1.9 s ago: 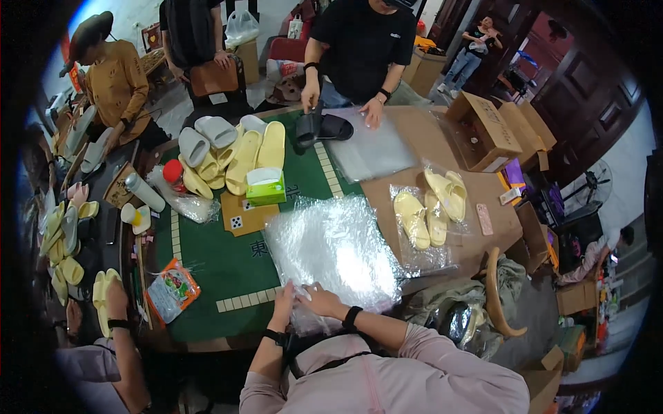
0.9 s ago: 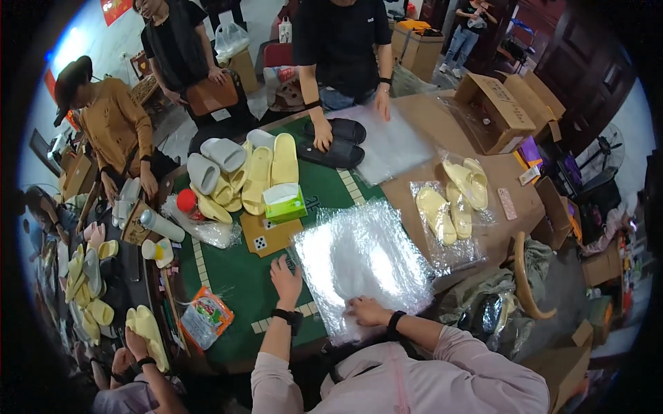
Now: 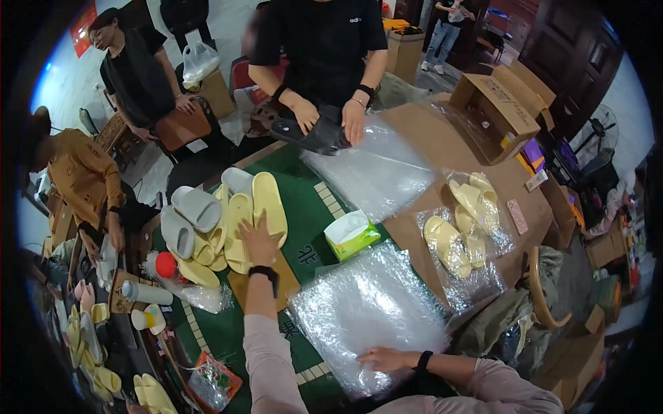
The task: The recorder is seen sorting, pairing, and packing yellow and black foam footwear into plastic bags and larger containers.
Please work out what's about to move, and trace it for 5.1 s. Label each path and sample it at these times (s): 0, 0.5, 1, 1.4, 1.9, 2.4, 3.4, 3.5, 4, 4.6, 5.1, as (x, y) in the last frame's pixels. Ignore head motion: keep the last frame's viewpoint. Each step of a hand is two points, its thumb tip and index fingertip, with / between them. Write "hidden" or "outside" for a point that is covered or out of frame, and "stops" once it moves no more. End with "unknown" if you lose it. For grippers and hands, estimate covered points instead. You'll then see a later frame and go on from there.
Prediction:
pair of yellow slippers: (255, 219) (258, 271) (360, 335) (365, 312) (378, 298) (429, 357) (427, 365) (422, 367) (432, 330) (418, 322) (392, 309)
left hand: (282, 236)/(264, 212) (271, 272)/(252, 265) (335, 342)/(342, 330) (357, 342)/(358, 335) (384, 371)/(375, 364) (388, 369)/(380, 353) (369, 363)/(366, 352) (368, 364)/(364, 353) (384, 358)/(385, 344) (392, 360)/(389, 351) (423, 366)/(429, 356)
right hand: (369, 370)/(356, 362) (368, 371)/(356, 361) (374, 376)/(361, 364) (386, 344)/(387, 330) (383, 298)/(379, 290) (440, 358)/(433, 353) (435, 370)/(431, 362) (432, 373)/(429, 365) (430, 340)/(430, 332) (422, 342)/(427, 334) (409, 322)/(407, 317)

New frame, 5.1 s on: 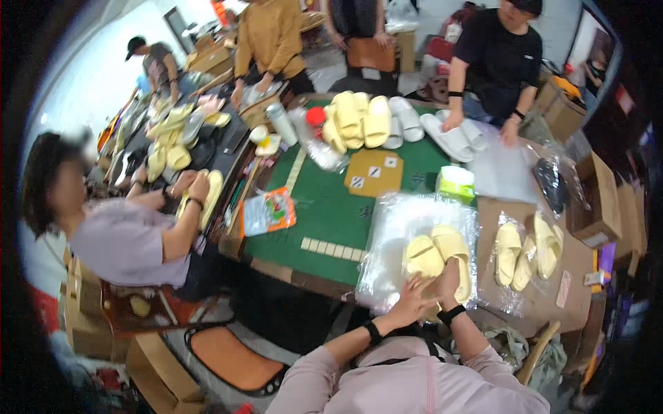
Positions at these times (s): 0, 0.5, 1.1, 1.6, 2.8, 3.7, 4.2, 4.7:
pair of yellow slippers: (437, 263) (430, 257) (434, 243) (464, 228) (523, 244) stops
pair of yellow slippers: hidden (346, 119) (346, 119) (346, 119) (346, 119) (366, 111) (378, 177) (378, 177)
clear plastic bag: (420, 254) (430, 251) (432, 252) (452, 241) (520, 256) stops
left hand: (429, 304)/(440, 297) (409, 281)/(395, 259) (413, 265)/(416, 270) (436, 290)/(441, 283) (357, 159)/(350, 149) (369, 142)/(371, 134) (283, 268)/(283, 264) (233, 274)/(239, 280)
right hand: (447, 267)/(448, 262) (440, 257)/(445, 254) (430, 291)/(445, 267) (495, 268)/(498, 252) (402, 296)/(409, 281) (411, 295)/(418, 281) (418, 282)/(419, 271) (441, 277)/(446, 271)

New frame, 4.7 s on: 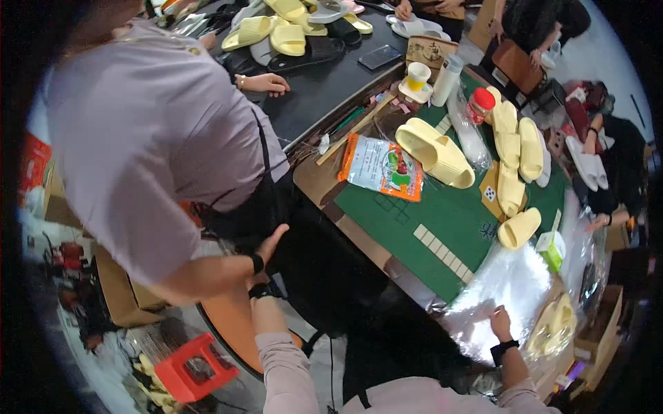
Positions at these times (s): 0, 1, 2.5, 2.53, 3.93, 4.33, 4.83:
pair of yellow slippers: (435, 152) (435, 152) (435, 152) (435, 152) (435, 152) (435, 152) (471, 184)
left hand: (283, 225)/(279, 229) (258, 268)/(262, 266) (283, 248)/(264, 214) (277, 251)/(260, 220) (288, 251)/(267, 246) (436, 213)/(428, 200) (462, 189)/(451, 190)
right hand: (490, 316)/(495, 312) (473, 328)/(479, 321) (477, 317)/(479, 310) (477, 317)/(479, 309) (476, 320)/(479, 310) (453, 324)/(456, 310) (450, 323)/(455, 310)

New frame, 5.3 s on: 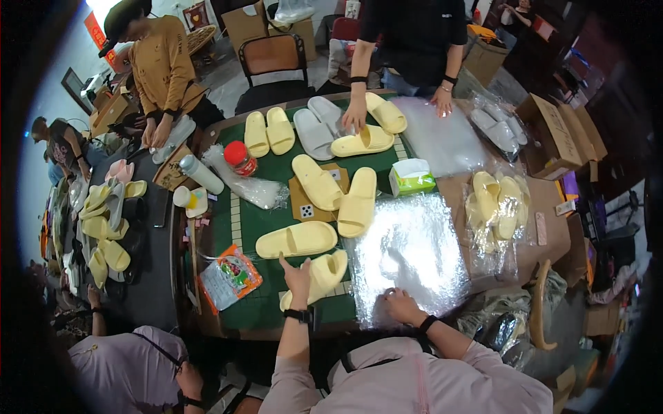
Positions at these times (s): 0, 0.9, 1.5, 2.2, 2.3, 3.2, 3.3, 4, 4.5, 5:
pair of yellow slippers: (306, 259) (387, 254) stops
left hand: (307, 260)/(283, 256) (314, 291)/(309, 281) (199, 385)/(200, 379) (179, 373)/(179, 371) (182, 374)/(181, 373) (205, 407)/(202, 397) (200, 393)/(197, 384) (201, 392)/(195, 375) (198, 367)/(197, 359) (188, 344)/(194, 338)
right hand: (388, 310)/(387, 297) (396, 310)/(394, 301) (384, 333)/(383, 328) (377, 346)/(377, 341) (378, 346)/(377, 341) (376, 339)/(374, 335) (383, 338)/(381, 333) (393, 328)/(391, 323) (409, 317)/(406, 313) (413, 315)/(410, 310)

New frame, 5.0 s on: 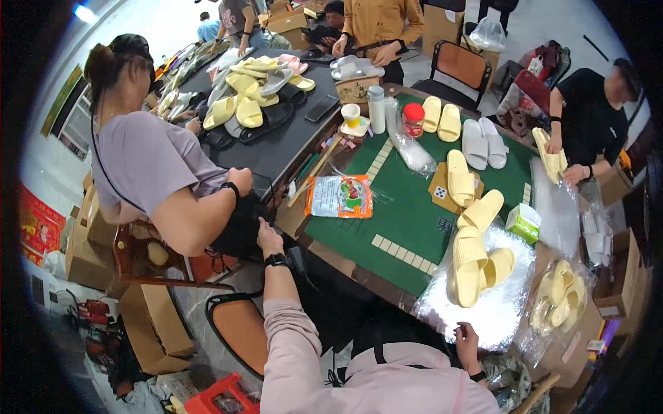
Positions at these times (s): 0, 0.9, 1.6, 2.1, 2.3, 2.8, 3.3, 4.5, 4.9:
pair of yellow slippers: (479, 267) (479, 267) (479, 267) (479, 267) (479, 267) (479, 267) (479, 267) (473, 267) (496, 279)
left hand: (259, 218)/(264, 220) (238, 197)/(245, 193) (401, 249)/(400, 253) (423, 306)/(422, 306) (411, 301)/(410, 301) (270, 173)/(258, 162) (251, 175)/(245, 159) (441, 266)/(439, 254) (456, 296)/(456, 289)
right hand: (458, 330)/(458, 325) (449, 329)/(449, 324) (459, 326)/(463, 318) (464, 311)/(467, 307) (464, 312)/(467, 313) (472, 321)/(474, 316) (470, 344)/(472, 339) (490, 288)/(497, 288) (495, 302)/(501, 299)

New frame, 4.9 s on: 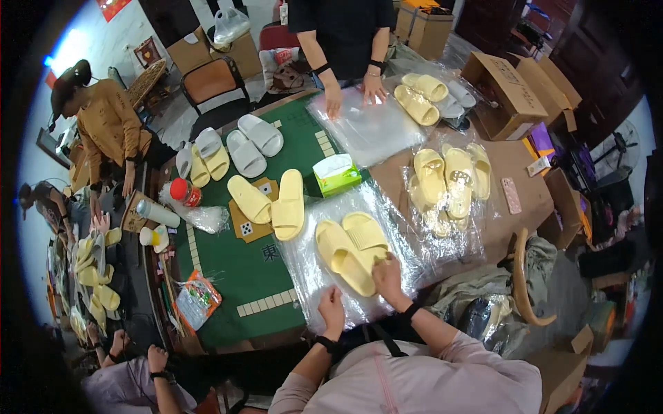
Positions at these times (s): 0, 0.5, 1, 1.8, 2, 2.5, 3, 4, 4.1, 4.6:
pair of yellow slippers: (354, 252) (350, 252) (344, 261) (405, 314) (401, 327) (402, 330) (384, 331) (390, 247) (387, 246) (430, 188)
clear plastic bag: (352, 259) (352, 259) (352, 259) (345, 251) (351, 249) (352, 250) (354, 252) (382, 260) (381, 258) (428, 202)
left hand: (337, 292)/(333, 286) (364, 318)/(360, 306) (368, 322)/(367, 312) (349, 293)/(351, 282) (351, 290)/(348, 287) (349, 305)/(346, 298) (356, 308)/(357, 294) (409, 307)/(418, 290) (409, 311)/(419, 294) (381, 299)/(382, 278)
right hand: (375, 267)/(379, 258) (346, 262)/(356, 255) (335, 270)/(338, 268) (419, 313)/(410, 309) (416, 327)/(406, 323) (410, 327)/(401, 325) (390, 327)/(382, 329) (388, 264)/(391, 258) (386, 260)/(388, 255) (425, 202)/(427, 191)

